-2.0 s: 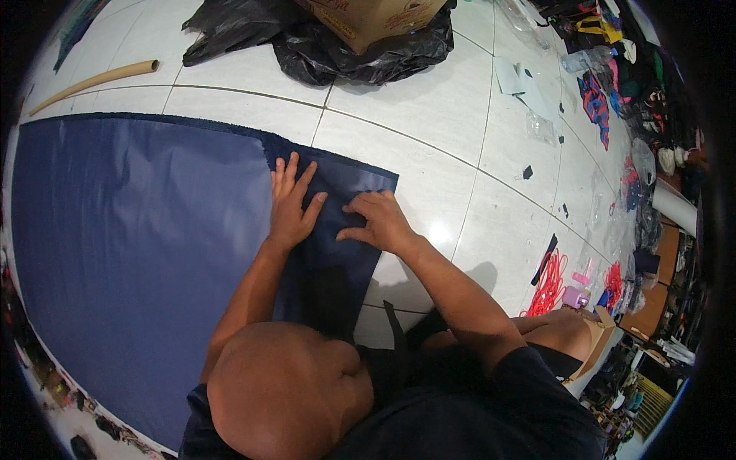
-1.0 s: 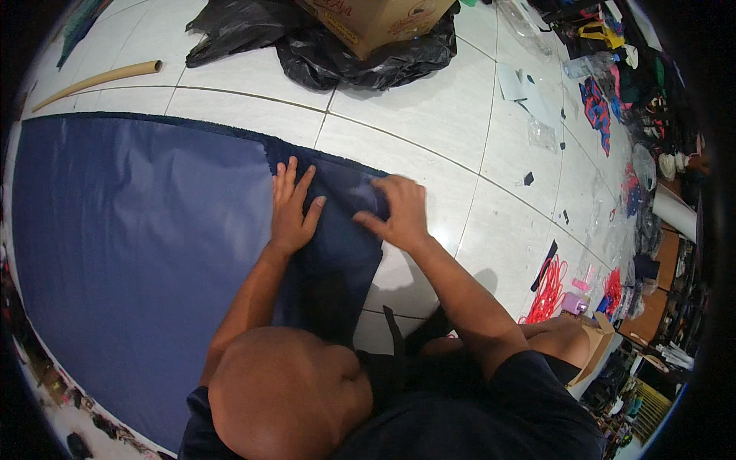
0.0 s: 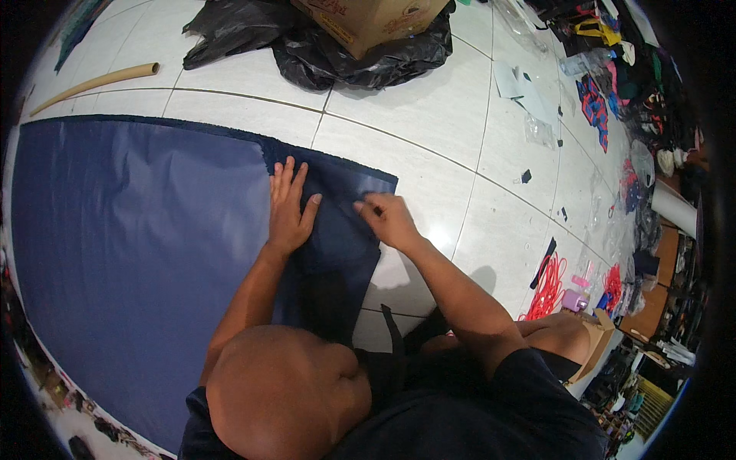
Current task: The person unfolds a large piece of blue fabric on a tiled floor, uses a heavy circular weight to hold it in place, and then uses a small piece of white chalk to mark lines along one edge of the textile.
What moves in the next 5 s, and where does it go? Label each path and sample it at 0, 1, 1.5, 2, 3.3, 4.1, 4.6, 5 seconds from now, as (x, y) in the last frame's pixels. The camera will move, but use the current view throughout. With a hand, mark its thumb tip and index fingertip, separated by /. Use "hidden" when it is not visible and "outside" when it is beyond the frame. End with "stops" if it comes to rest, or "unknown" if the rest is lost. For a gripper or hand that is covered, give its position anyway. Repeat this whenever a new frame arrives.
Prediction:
right hand: (355, 207)/(360, 196) (342, 229)/(351, 219) (341, 234)/(346, 211) (367, 196)/(386, 168) (363, 204)/(369, 207) (352, 204)/(371, 182) (376, 186)/(393, 171) (346, 220)/(352, 219)

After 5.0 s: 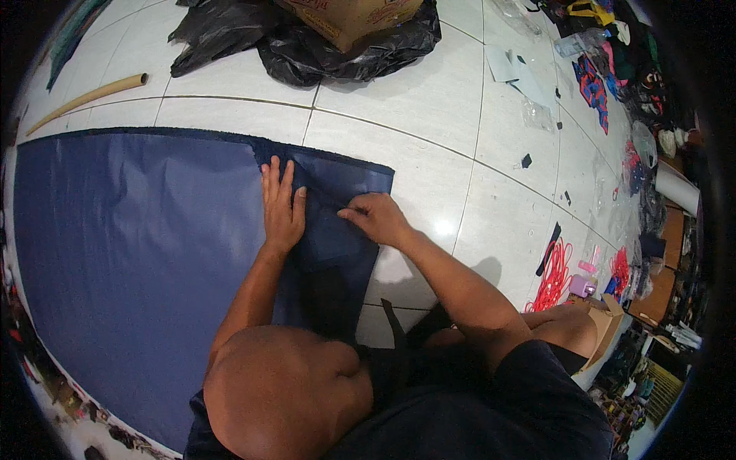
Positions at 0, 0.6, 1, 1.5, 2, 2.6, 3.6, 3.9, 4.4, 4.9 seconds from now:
right hand: (342, 215)/(349, 214) (337, 228)/(343, 214) (376, 174)/(394, 155) (357, 194)/(367, 192) (342, 221)/(348, 208) (344, 208)/(356, 205) (362, 175)/(381, 152) (337, 229)/(348, 214) (334, 232)/(342, 214) (330, 237)/(340, 209)

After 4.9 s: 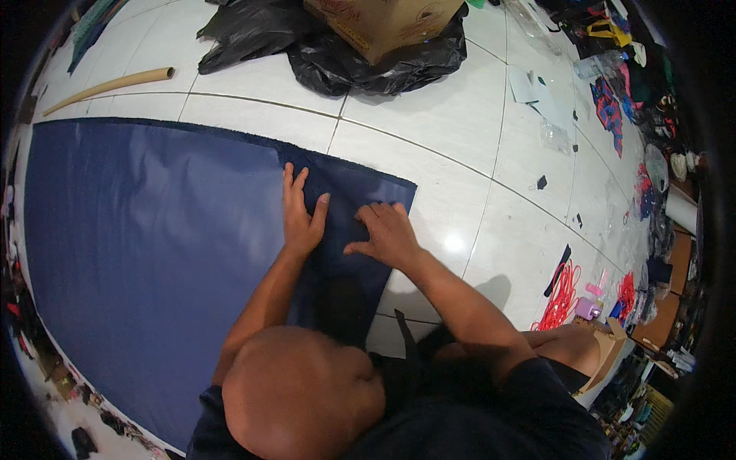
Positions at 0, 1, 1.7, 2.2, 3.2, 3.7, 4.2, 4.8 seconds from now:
right hand: (350, 246)/(362, 220) (400, 179)/(412, 172) (357, 228)/(366, 203) (401, 177)/(410, 172) (355, 233)/(365, 225) (351, 238)/(361, 226) (349, 239)/(358, 219) (351, 227)/(365, 199)

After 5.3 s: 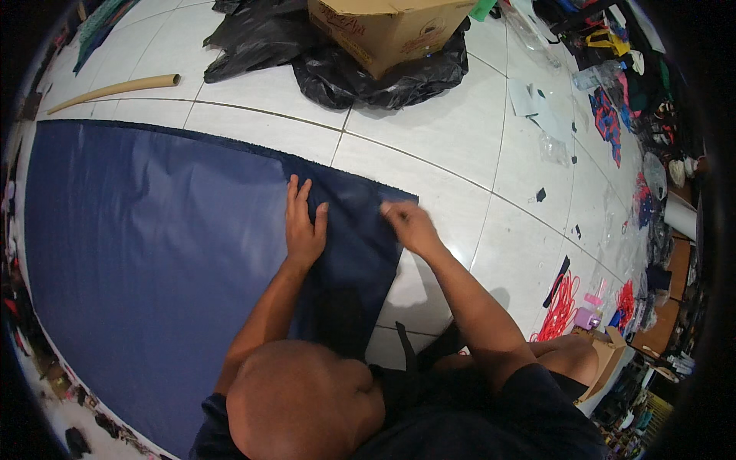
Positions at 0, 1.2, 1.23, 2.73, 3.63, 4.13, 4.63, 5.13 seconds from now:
right hand: (380, 211)/(387, 209) (379, 201)/(391, 190) (374, 206)/(388, 192) (344, 247)/(359, 223) (351, 240)/(359, 230) (346, 249)/(355, 234) (352, 229)/(366, 206) (384, 194)/(397, 184)

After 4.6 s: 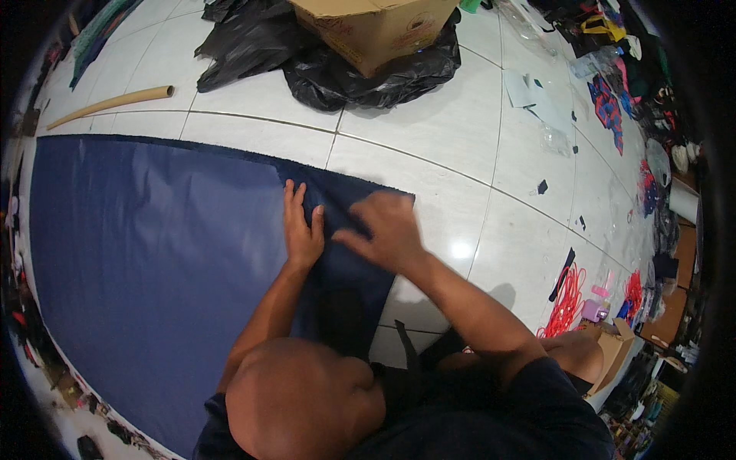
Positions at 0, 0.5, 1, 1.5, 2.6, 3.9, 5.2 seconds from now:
right hand: (349, 230)/(363, 207) (381, 195)/(394, 184) (369, 219)/(376, 214) (350, 248)/(361, 235) (342, 243)/(354, 224) (347, 252)/(356, 237) (370, 195)/(386, 183)

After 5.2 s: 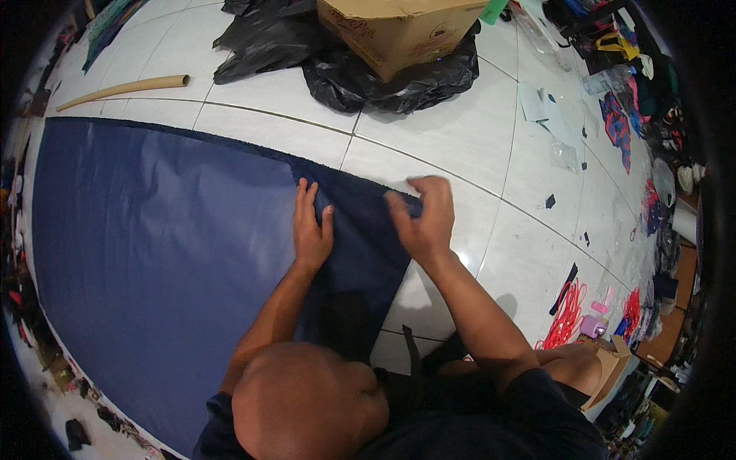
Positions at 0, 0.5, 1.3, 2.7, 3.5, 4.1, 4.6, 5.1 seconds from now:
left hand: (328, 207)/(313, 185) (327, 206)/(312, 184) (338, 216)/(303, 188) (335, 231)/(335, 223) stops
right hand: (383, 198)/(400, 188) (376, 225)/(386, 229) (387, 213)/(393, 213) (365, 237)/(377, 237) (384, 209)/(391, 208) (365, 239)/(376, 235) (352, 253)/(366, 240) (344, 253)/(355, 228)

